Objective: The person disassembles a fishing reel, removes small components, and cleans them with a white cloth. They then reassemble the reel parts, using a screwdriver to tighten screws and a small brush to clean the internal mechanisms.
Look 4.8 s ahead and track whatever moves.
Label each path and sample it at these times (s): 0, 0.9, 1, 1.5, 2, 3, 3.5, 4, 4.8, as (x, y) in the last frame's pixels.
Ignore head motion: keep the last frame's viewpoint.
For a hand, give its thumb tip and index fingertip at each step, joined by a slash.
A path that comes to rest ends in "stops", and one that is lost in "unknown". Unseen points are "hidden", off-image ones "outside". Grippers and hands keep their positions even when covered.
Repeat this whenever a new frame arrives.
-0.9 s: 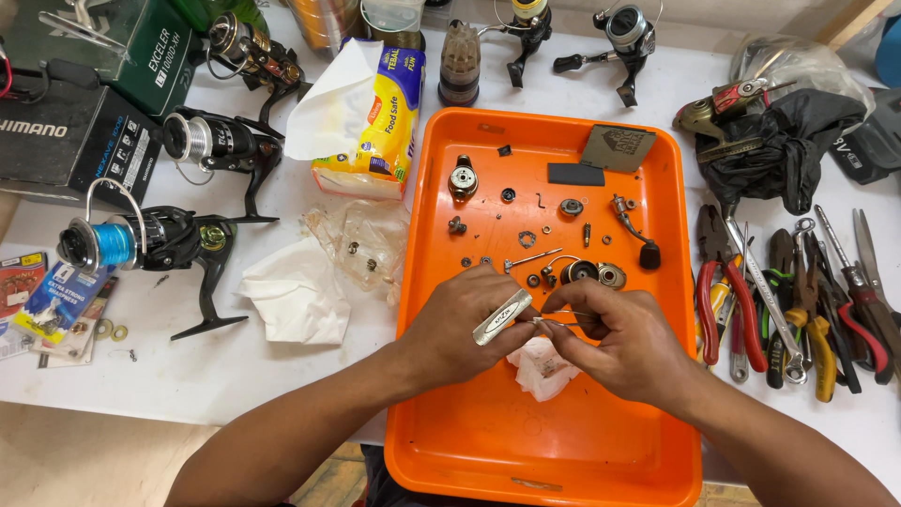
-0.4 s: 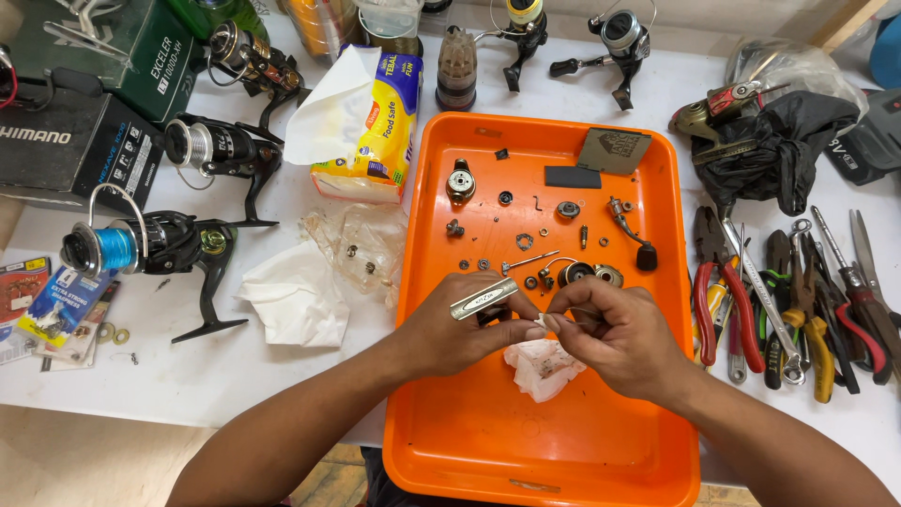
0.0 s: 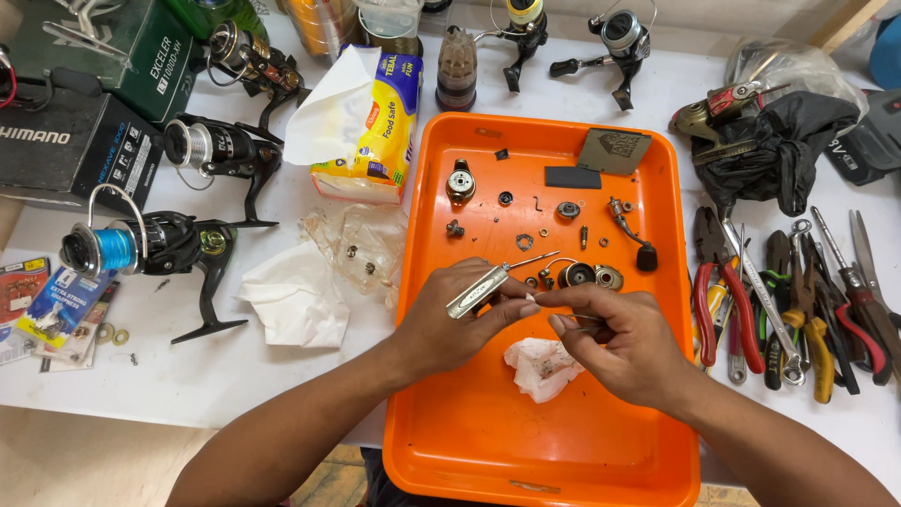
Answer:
metal fishing reel body with silver foot: (483, 296) (489, 317) (490, 315) (495, 322) (507, 356) (475, 296) (474, 298) (482, 300) (488, 284)
metal tweezers: (577, 321) (572, 302) (571, 307) (556, 340) (529, 371) (557, 328) (543, 311) (534, 318) (543, 297)
tiny white tissue wad: (531, 299) (531, 308) (530, 314) (532, 344) (529, 337) (522, 323) (515, 305) (507, 310) (512, 291)
left hand: (535, 305)/(536, 296) (533, 315)/(530, 309) (534, 321)/(528, 317) (536, 360)/(520, 353) (517, 386)/(491, 374) (477, 248)/(527, 285) (454, 271)/(519, 286) (467, 281)/(526, 278) (469, 263)/(541, 254)
right hand: (557, 322)/(540, 309) (576, 316)/(570, 283) (580, 314)/(568, 292) (565, 345)/(552, 329) (548, 364)/(548, 364) (568, 342)/(562, 321) (557, 328)/(565, 314) (544, 330)/(549, 319) (551, 314)/(559, 300)

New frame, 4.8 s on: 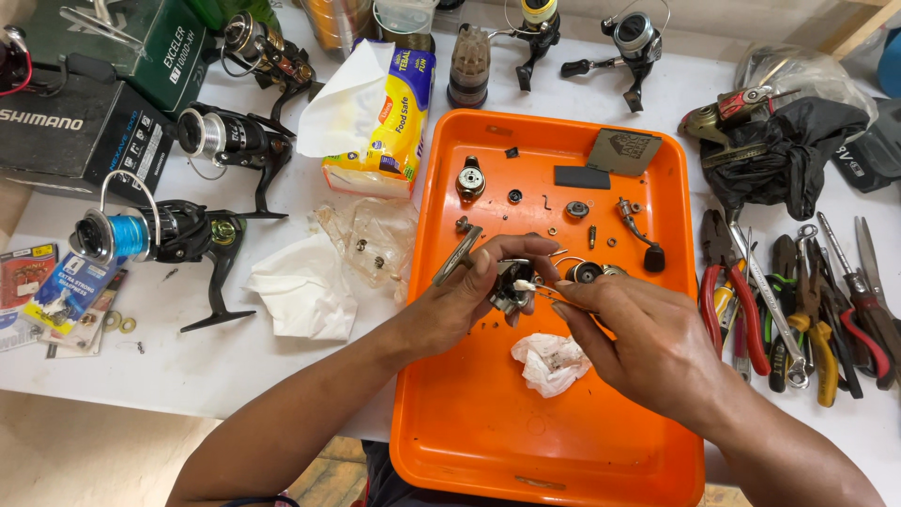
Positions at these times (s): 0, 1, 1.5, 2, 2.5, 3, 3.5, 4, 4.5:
metal fishing reel body with silver foot: (501, 279) (508, 292) (501, 300) (507, 275) (503, 268) (501, 267) (520, 279) (518, 277) (504, 266)
metal tweezers: (555, 293) (588, 293) (572, 315) (549, 308) (535, 303) (535, 309) (534, 306) (533, 304) (549, 293)
tiny white tissue wad: (524, 286) (551, 285) (536, 309) (527, 304) (517, 293) (516, 302) (521, 296) (526, 290) (531, 284)
left hand: (485, 256)/(553, 251) (519, 285)/(546, 251) (531, 313)/(557, 269) (526, 292)/(497, 304) (515, 273)/(530, 247) (513, 275)/(528, 240) (528, 300)/(540, 261) (525, 283)/(538, 258) (502, 236)/(528, 221)
right hand: (563, 310)/(571, 296) (598, 309)/(597, 285) (571, 326)/(573, 308) (559, 322)/(567, 311) (546, 315)/(550, 305) (545, 322)/(552, 312) (544, 308)/(545, 294) (544, 318)/(542, 301) (561, 304)/(562, 297)

